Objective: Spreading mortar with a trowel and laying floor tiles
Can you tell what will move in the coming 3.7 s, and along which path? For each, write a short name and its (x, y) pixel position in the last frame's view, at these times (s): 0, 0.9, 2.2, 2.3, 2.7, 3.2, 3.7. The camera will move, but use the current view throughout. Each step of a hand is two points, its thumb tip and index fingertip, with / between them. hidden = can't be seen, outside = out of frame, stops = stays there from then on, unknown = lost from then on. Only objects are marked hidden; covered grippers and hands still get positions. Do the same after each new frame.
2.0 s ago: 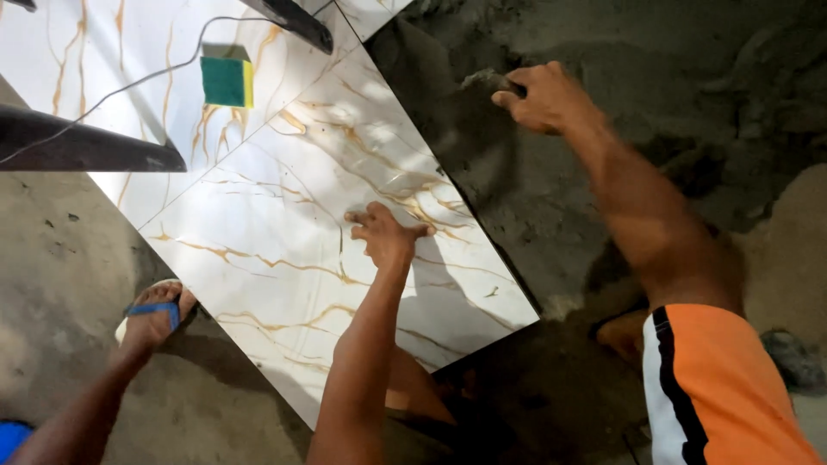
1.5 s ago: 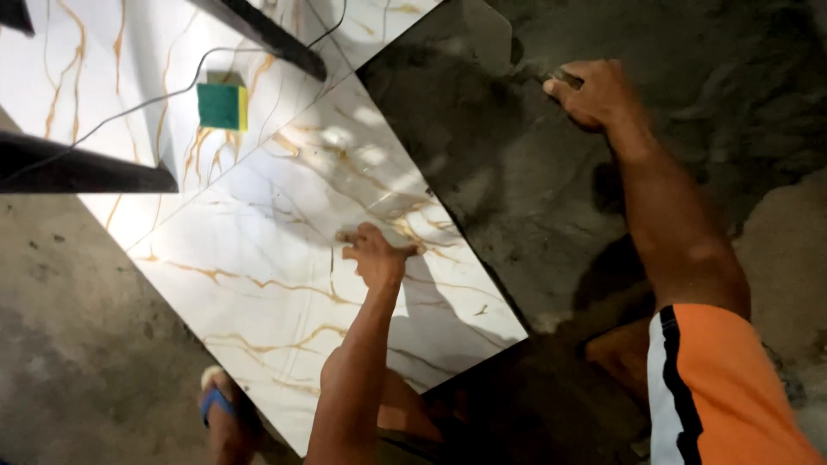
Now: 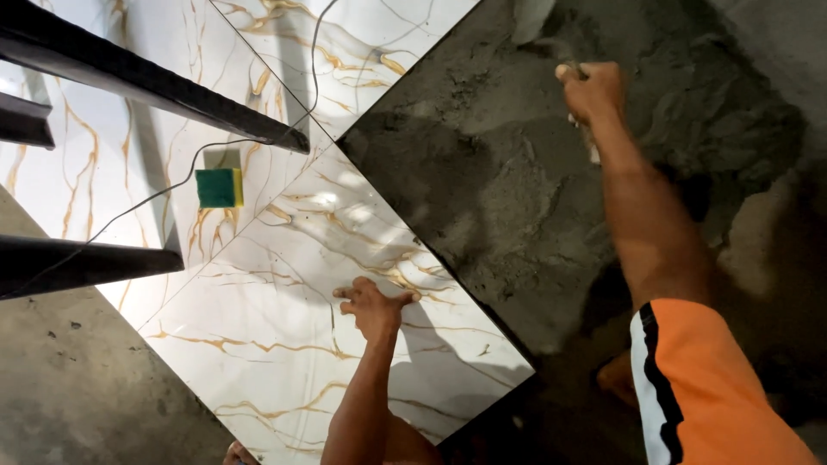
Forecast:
metal trowel with wooden handle: (556, 52) (536, 18) (575, 36) (577, 37) (598, 3) (639, 78) (597, 74)
right hand: (561, 70)/(567, 85) (528, 33)/(547, 43) (591, 52)/(608, 43) (595, 54)/(607, 47) (596, 17)/(616, 35) (626, 98)/(623, 112) (592, 97)/(599, 107)

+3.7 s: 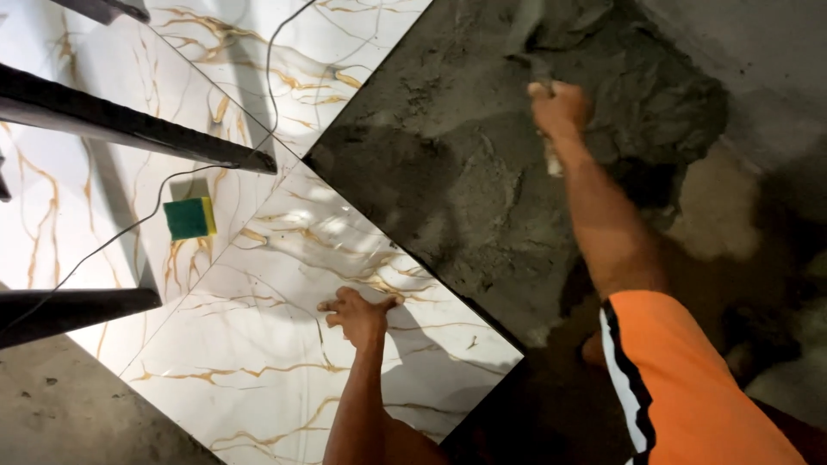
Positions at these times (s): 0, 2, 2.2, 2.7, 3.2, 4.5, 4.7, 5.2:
metal trowel with wooden handle: (538, 67) (662, 179) (654, 209) (668, 198) (694, 147) (656, 103) (618, 153) (595, 76)
right hand: (536, 89)/(545, 97) (680, 190)/(676, 194) (665, 244)/(671, 246) (674, 238)/(676, 228) (685, 173)/(704, 169) (650, 129)/(659, 123) (626, 186)/(631, 184) (594, 100)/(591, 63)

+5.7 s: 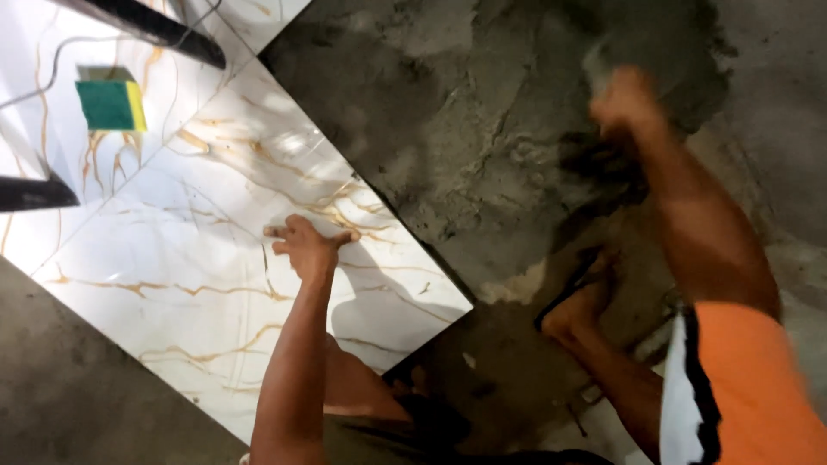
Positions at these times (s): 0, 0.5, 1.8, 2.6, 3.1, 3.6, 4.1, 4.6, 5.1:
metal trowel with wooden handle: (594, 62) (576, 26) (679, 46) (694, 120) (642, 186) (636, 24) outside outside outside
right hand: (593, 110)/(595, 112) (577, 82)/(583, 84) (659, 95)/(676, 86) (675, 157)/(686, 165) (651, 209)/(673, 202) (625, 29)/(652, 4) outside/(626, 18) outside outside/(590, 2)

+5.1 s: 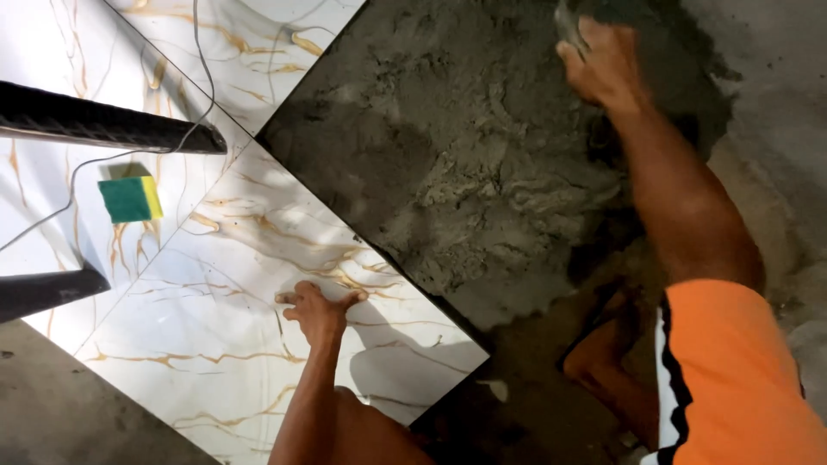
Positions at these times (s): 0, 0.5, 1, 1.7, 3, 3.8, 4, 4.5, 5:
metal trowel with wooden handle: (566, 23) (567, 111) (629, 122) (569, 172) (503, 268) (520, 324) (525, 325) (509, 346) (500, 358)
left hand: (361, 294)/(312, 294) (364, 295)/(309, 294) (363, 301)/(306, 295) (365, 304)/(311, 297) (364, 308)/(309, 295) stops
right hand: (560, 40)/(574, 43) (566, 138)/(581, 142) (611, 154)/(631, 174) (564, 193)/(576, 205) (541, 296)/(528, 261) (518, 356)/(531, 339) (516, 364)/(536, 339) (528, 377)/(537, 357) (515, 388)/(524, 366)

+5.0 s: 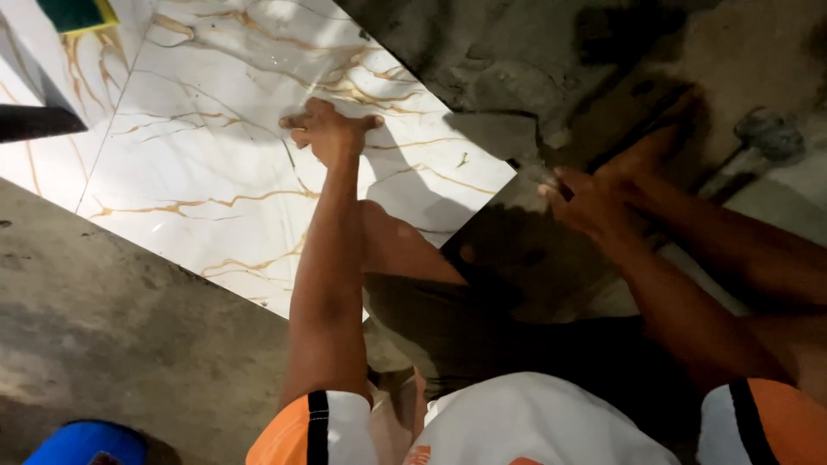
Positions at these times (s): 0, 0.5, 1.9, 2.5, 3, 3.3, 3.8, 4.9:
metal trowel with wooden handle: (530, 163) (506, 112) (576, 9) (520, 78) outside outside outside outside
right hand: (546, 188)/(555, 167) (518, 132)/(527, 133) (607, 31)/(622, 36) (533, 129)/(538, 107) outside outside/(650, 16) outside outside

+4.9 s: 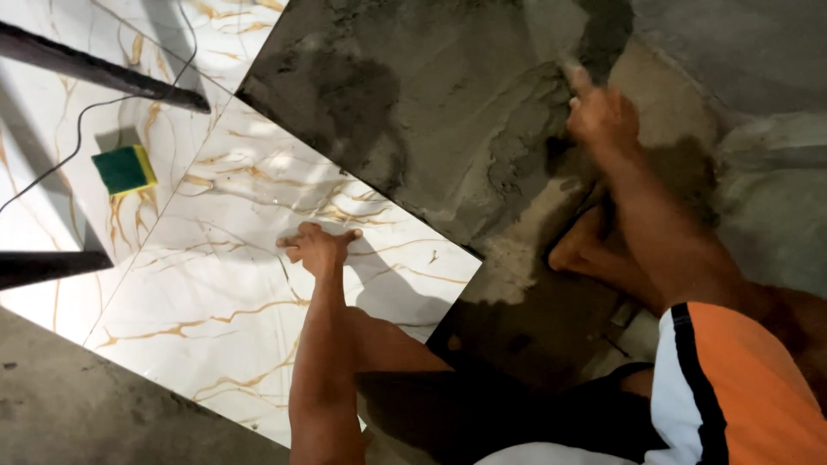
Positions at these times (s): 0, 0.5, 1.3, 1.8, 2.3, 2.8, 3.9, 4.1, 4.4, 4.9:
metal trowel with wooden handle: (569, 62) (660, 62) (584, 141) (536, 207) (531, 191) (598, 90) (585, 149) (547, 207) (573, 185) (535, 240)
right hand: (573, 105)/(576, 74) (655, 116)/(665, 110) (582, 204)/(593, 160) (577, 268)/(580, 249) (556, 232)/(565, 219) (622, 119)/(626, 123) (580, 192)/(599, 180) (558, 253)/(572, 235) (581, 236)/(602, 208) (558, 292)/(563, 252)

